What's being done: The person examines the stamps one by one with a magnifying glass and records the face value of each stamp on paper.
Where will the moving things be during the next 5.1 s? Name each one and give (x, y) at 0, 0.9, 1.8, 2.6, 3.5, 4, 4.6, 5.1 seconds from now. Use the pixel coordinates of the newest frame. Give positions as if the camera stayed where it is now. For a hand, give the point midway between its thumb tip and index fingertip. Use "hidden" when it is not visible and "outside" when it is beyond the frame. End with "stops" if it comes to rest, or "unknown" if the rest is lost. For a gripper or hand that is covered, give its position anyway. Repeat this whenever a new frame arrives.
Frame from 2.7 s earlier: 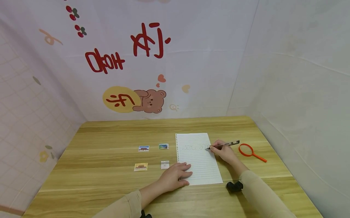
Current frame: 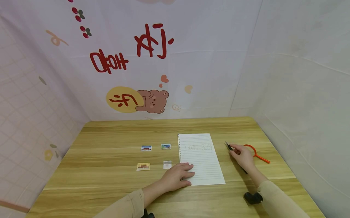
left hand: (194, 180) (194, 180) (192, 176) (156, 150) (141, 148) stops
right hand: (231, 149) (231, 150) (240, 145) (258, 148) (260, 153) stops

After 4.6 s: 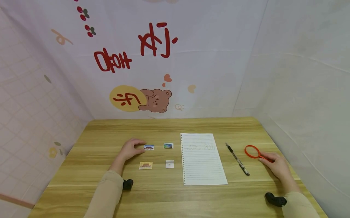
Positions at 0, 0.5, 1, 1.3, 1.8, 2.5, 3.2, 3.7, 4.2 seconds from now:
orange-red magnifying glass: (259, 156) (260, 155) (239, 144) (216, 142) (186, 143) (162, 145) (155, 146) stops
right hand: (261, 157) (263, 157) (242, 146) (218, 144) (187, 145) (162, 146) (155, 147) stops

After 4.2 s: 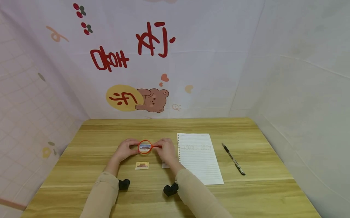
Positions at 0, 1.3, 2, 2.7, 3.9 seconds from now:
orange-red magnifying glass: (152, 147) (166, 143) (218, 141) (248, 147) (253, 152)
right hand: (152, 148) (168, 144) (220, 143) (250, 150) (255, 154)

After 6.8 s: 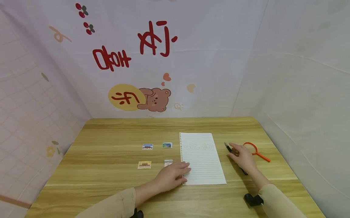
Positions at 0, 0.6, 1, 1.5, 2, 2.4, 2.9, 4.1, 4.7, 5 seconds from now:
black and clear pen: (236, 159) (235, 159) (235, 158) (235, 158) (233, 159) (233, 153) (223, 150) (205, 152) stops
right hand: (230, 150) (229, 150) (230, 150) (229, 148) (229, 145) (223, 144) (210, 146) (192, 155) stops

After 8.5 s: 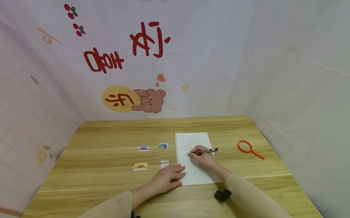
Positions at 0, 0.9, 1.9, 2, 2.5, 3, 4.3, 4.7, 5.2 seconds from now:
black and clear pen: (202, 152) (204, 153) (205, 152) (205, 152) (207, 151) stops
right hand: (191, 155) (192, 156) (194, 155) (193, 155) (194, 154) stops

